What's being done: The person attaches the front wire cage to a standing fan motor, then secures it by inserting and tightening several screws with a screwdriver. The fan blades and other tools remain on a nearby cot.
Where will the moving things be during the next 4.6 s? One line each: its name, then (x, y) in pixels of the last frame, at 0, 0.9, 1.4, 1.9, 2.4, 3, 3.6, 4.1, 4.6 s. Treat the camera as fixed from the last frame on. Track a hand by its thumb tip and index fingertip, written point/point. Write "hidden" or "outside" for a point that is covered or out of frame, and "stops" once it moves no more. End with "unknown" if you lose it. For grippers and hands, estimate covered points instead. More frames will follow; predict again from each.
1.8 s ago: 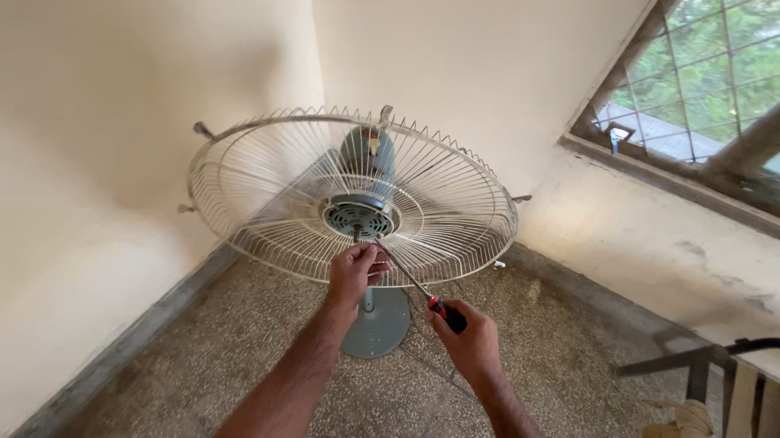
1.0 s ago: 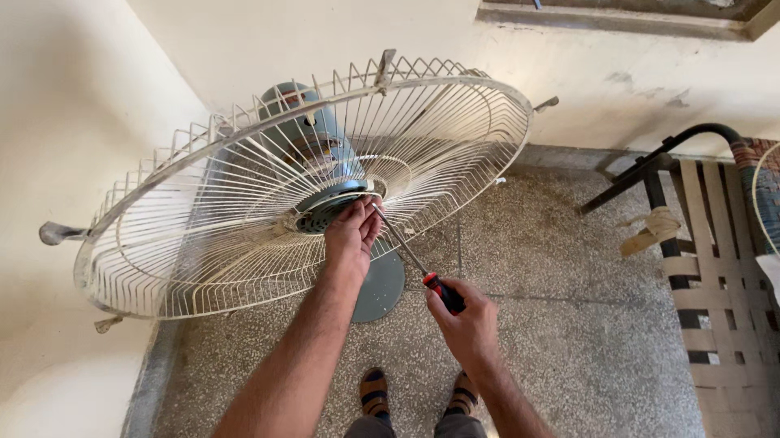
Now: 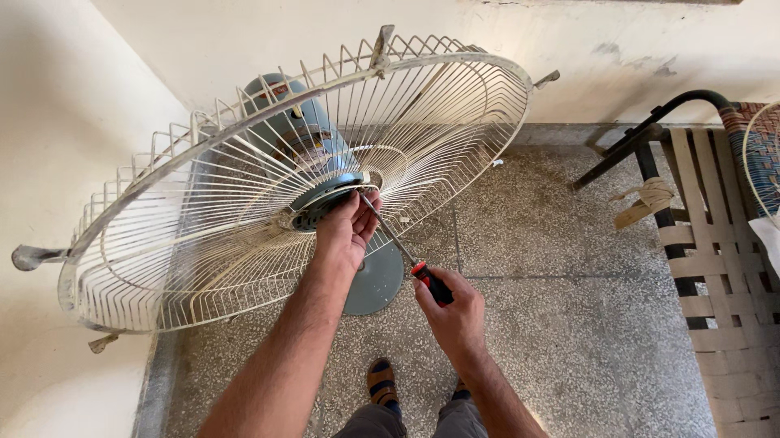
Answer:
left hand: (356, 195)/(362, 193) (357, 193)/(363, 192) (361, 195)/(366, 192) (363, 196)/(364, 190) (366, 199)/(364, 191) (368, 201)/(367, 191) (368, 203)/(366, 191) (370, 203)/(368, 191) (348, 200)/(344, 201)
right hand: (418, 285)/(427, 272) (417, 283)/(421, 274) (417, 279)/(406, 288) (419, 274)/(413, 278) (412, 277)/(410, 275) (421, 265)/(408, 275) (415, 267)/(403, 279) (402, 287)/(408, 280) (412, 276)/(415, 283)

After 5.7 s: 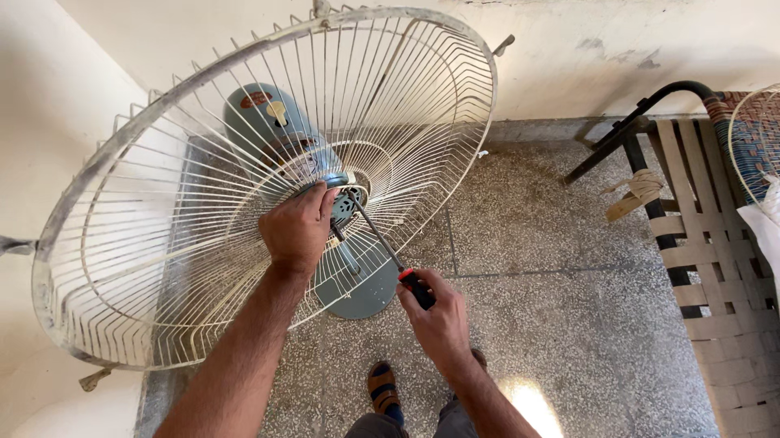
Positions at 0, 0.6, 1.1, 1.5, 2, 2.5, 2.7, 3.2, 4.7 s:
red and black screwdriver: (400, 268) (397, 270) (398, 265) (401, 266) (400, 264) (401, 263) (398, 261) (397, 259) (402, 248)
left hand: (335, 191)/(323, 185) (335, 195)/(323, 188) (334, 195)/(322, 188) (330, 197)/(324, 186) (328, 196)/(323, 187) (326, 200)/(322, 186) (327, 198)/(323, 185) (325, 210)/(319, 188) (308, 236)/(325, 190)
right hand: (402, 291)/(410, 280) (401, 289)/(406, 286) (405, 284)/(409, 282) (403, 285)/(415, 278) (403, 284)/(415, 275) (403, 283)/(418, 273) (405, 283)/(413, 278) (403, 286)/(413, 274) (407, 267)/(419, 260)

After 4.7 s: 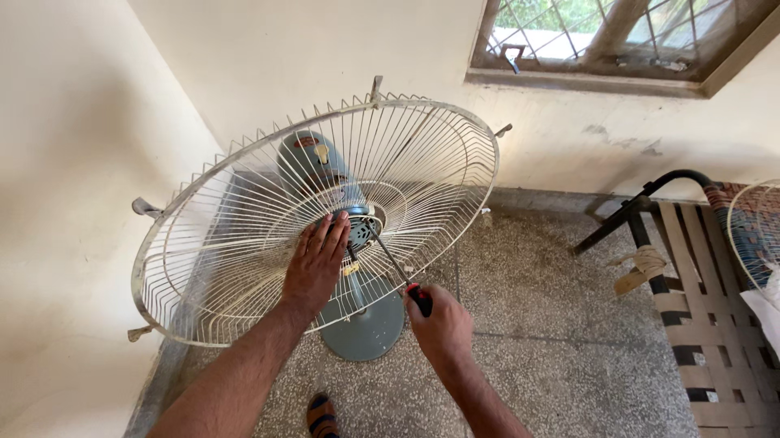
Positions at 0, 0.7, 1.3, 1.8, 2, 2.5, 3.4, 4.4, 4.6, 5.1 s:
red and black screwdriver: (407, 281) (405, 280) (407, 283) (414, 289) (411, 301) (412, 294) (397, 250) (397, 244) stops
left hand: (328, 261)/(348, 223) (327, 263)/(346, 223) (325, 261)/(348, 223) (326, 263)/(347, 223) (352, 262)/(351, 228) (365, 257)/(351, 231) (353, 228)/(359, 229) (354, 230)/(359, 230) (349, 227)/(356, 229) (347, 225)/(353, 226)
right hand: (409, 298)/(422, 294) (407, 295)/(415, 295) (407, 301)/(415, 294) (414, 305)/(421, 300) (413, 316)/(413, 319) (407, 305)/(409, 307) (373, 236)/(376, 238) (371, 230)/(376, 234) stops

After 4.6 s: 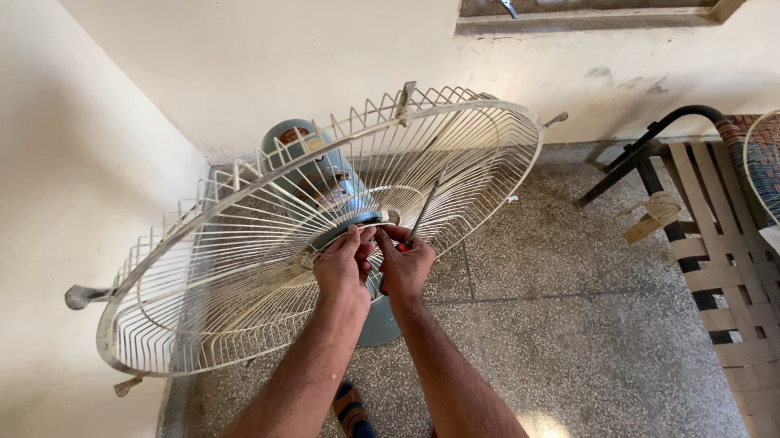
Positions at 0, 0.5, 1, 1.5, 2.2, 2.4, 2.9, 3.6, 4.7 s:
red and black screwdriver: (408, 240) (405, 236) (403, 236) (397, 230) (421, 275) (429, 288) (429, 292) (427, 291) (440, 284)
left hand: (354, 230)/(361, 230) (351, 228)/(358, 227) (350, 228)/(356, 227) (351, 231)/(360, 230) (354, 237)/(360, 232) (358, 239)/(360, 234) (376, 239)/(380, 236) (385, 231)/(387, 229) (392, 233)/(393, 230)
right hand: (380, 229)/(385, 230) (380, 225)/(381, 227) (374, 228)/(380, 226) (380, 226)/(380, 230) (411, 297)/(408, 276) (426, 308)/(428, 281) (437, 313)/(436, 290) (433, 307)/(432, 286) (440, 304)/(454, 293)

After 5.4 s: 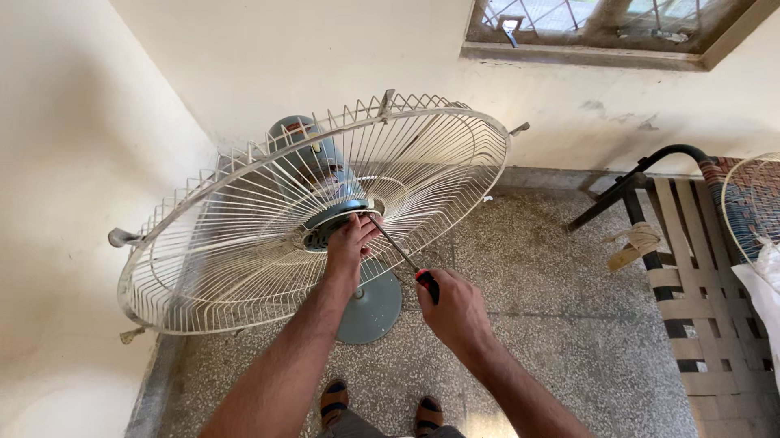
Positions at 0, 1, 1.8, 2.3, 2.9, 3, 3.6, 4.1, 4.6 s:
right hand: (422, 289)/(432, 276) (415, 294)/(424, 280) (414, 297)/(424, 282) (412, 294)/(412, 291) (414, 290)/(413, 285) (411, 291)/(423, 281) stops

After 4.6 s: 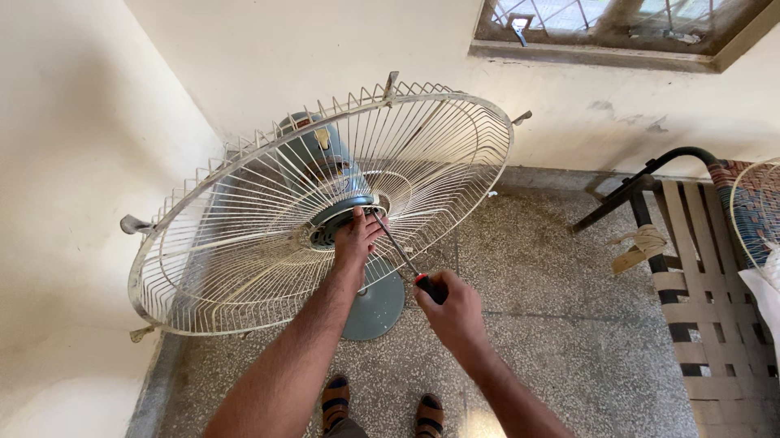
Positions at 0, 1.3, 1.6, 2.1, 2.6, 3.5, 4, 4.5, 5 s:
left hand: (358, 208)/(378, 218) (356, 208)/(377, 217) (369, 217)/(379, 219) (376, 218)/(380, 216) (379, 221)/(379, 215) (379, 218)/(378, 213) (379, 219)/(377, 214) (375, 218)/(374, 216) (348, 230)/(351, 224)
right hand: (415, 289)/(427, 283) (414, 288)/(422, 287) (405, 295)/(417, 292) (413, 280)/(405, 296) (417, 277)/(403, 293) (417, 283)/(421, 279) (416, 282)/(429, 274) (411, 278)/(405, 291) (410, 272)/(400, 286)

